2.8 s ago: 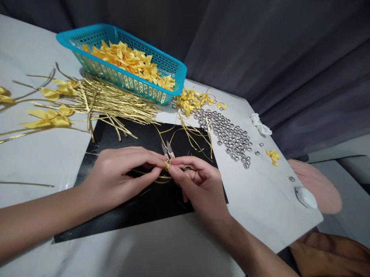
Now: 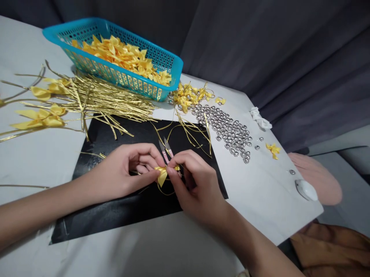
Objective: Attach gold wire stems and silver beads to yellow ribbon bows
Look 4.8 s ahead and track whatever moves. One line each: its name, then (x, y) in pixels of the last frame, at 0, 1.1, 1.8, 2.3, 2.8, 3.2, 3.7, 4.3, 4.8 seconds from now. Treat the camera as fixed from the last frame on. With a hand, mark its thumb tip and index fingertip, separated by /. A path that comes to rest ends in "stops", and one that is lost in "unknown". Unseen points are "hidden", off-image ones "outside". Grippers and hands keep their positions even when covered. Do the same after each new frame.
yellow ribbon bow: (165, 172) (164, 165) (164, 165) (164, 163) (163, 165) (163, 161) (161, 162) (163, 162) (159, 163)
needle with thin gold thread: (166, 192) (201, 162) (184, 168) (189, 173) (165, 175) (170, 167) (166, 169) (166, 170) (199, 187)
left hand: (165, 172)/(162, 172) (164, 169)/(155, 170) (164, 170)/(156, 169) (165, 166)/(158, 166) (161, 165)/(159, 164) (166, 162)/(153, 162) (159, 169)/(159, 163) (162, 171)/(161, 163) (163, 164)/(161, 165)
right hand: (171, 170)/(168, 172) (252, 120)/(253, 120) (178, 174)/(204, 182) (194, 153)/(187, 160) (172, 179)/(173, 185) (176, 177)/(178, 185) (171, 180)/(173, 186) (170, 179)/(170, 185) (233, 148)/(233, 155)

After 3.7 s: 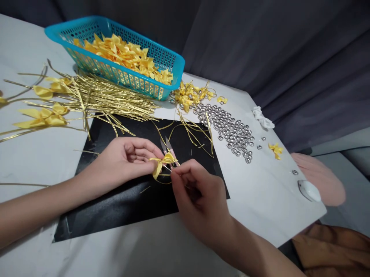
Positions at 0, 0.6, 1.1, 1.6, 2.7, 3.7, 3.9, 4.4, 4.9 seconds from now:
needle with thin gold thread: (168, 168) (168, 170) (202, 187) (190, 183) (164, 175) (167, 167) (168, 166) (168, 169) (168, 170)
left hand: (161, 168)/(161, 163) (164, 170)/(163, 162) (164, 164)/(163, 165) (162, 160)/(161, 163) (160, 159)/(164, 160) (164, 162)/(160, 160) (166, 164)/(161, 161) (165, 170)/(155, 164) (163, 166)/(157, 161)
right hand: (173, 180)/(174, 186) (172, 179)/(172, 185) (237, 148)/(236, 156) (207, 162)/(203, 174) (168, 180)/(171, 186) (172, 174)/(169, 177) (173, 175)/(170, 176) stops

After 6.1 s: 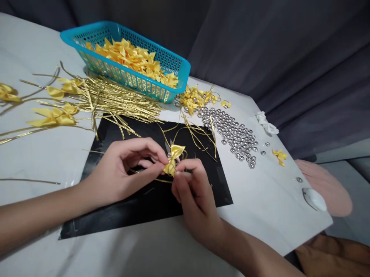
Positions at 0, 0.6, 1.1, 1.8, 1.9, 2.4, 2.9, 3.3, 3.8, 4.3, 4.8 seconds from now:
needle with thin gold thread: (175, 169) (176, 167) (176, 169) (169, 172) (169, 172) (171, 174) (171, 173) (169, 177) stops
left hand: (165, 168)/(166, 166) (157, 164)/(165, 167) (160, 168)/(169, 170) (170, 170)/(165, 166) (170, 170)/(163, 166) (171, 168)/(163, 164) (168, 169)/(161, 167) (158, 173)/(163, 179) (158, 172)/(164, 176) (158, 174)/(168, 176) (161, 175)/(172, 181)
right hand: (179, 174)/(177, 177) (178, 174)/(174, 176) (178, 171)/(176, 175) (176, 173)/(174, 176) (175, 174)/(173, 177) (176, 178)/(175, 179) (175, 180)/(174, 180) (175, 181)/(170, 183) stops

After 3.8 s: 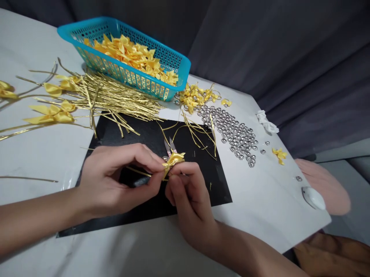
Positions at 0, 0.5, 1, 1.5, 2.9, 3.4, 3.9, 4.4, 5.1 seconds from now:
yellow ribbon bow: (172, 162) (172, 162) (173, 162) (171, 160) (172, 161) (172, 164) (172, 163) (167, 171) (172, 163)
needle with thin gold thread: (167, 175) (168, 176) (168, 175) (166, 173) hidden hidden (174, 171) (173, 188) (190, 175)
left hand: (157, 170)/(162, 174) (157, 172)/(166, 174) (160, 173)/(170, 179) (156, 171)/(166, 174) (162, 169)/(169, 171) (163, 171)/(168, 174) (163, 171)/(168, 173) (164, 168)/(169, 171) (162, 164)/(170, 165)
right hand: (174, 177)/(171, 180) (174, 178)/(172, 180) (174, 178)/(171, 180) (172, 174)/(171, 183) (170, 173)/(168, 175) (172, 168)/(176, 174) (172, 170)/(177, 155) (176, 155)/(171, 167) (178, 144)/(174, 153)

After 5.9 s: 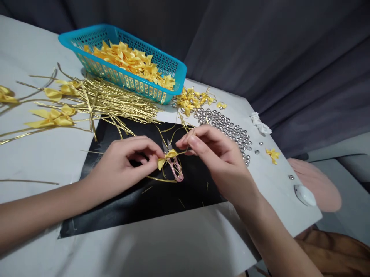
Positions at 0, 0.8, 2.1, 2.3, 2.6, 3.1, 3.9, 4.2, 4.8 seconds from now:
needle with thin gold thread: (182, 153) (174, 169) (183, 156) (184, 146) (185, 147) (179, 150) (184, 155) (185, 162) (185, 156)
left hand: (159, 158)/(163, 162) (156, 155)/(160, 157) (155, 157)/(158, 158) (157, 156)/(159, 158) (159, 156)/(162, 162) (167, 160)/(159, 163) (166, 160)/(163, 169) (166, 161)/(163, 171) (160, 157)/(163, 170)
right hand: (187, 138)/(185, 146) (177, 162)/(177, 171) (190, 147)/(193, 150) (200, 139)/(201, 144) (214, 134)/(215, 140) (195, 142)/(197, 148) (204, 140)/(204, 149) (200, 143)/(200, 151) (200, 140)/(199, 150)

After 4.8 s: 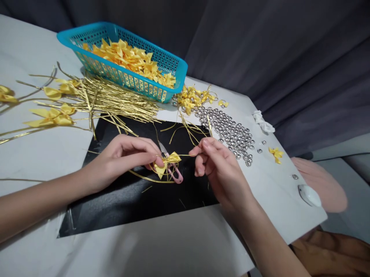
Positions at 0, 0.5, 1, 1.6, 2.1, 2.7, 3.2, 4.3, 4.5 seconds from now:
yellow ribbon bow: (166, 163) (166, 165) (167, 168) (167, 167) (166, 165) (169, 160) (170, 160) (167, 155) (169, 155)
needle with thin gold thread: (186, 155) (185, 155) (185, 156) (181, 156) (175, 149) (169, 171) (170, 173) (182, 170) (179, 163)
left hand: (159, 156)/(163, 169) (161, 160)/(163, 174) (165, 162)/(162, 177) (165, 163)/(158, 175) (164, 163)/(157, 174) (163, 160)/(162, 170) (164, 160)/(162, 170) (163, 155)/(163, 163) (167, 159)/(167, 166)
right hand: (201, 139)/(199, 149) (206, 137)/(205, 145) (204, 137)/(203, 148) (195, 142)/(192, 150) (193, 141)/(189, 141) (165, 170)/(164, 169) (175, 165)/(168, 172) (195, 183)/(193, 188) (183, 165)/(182, 166)

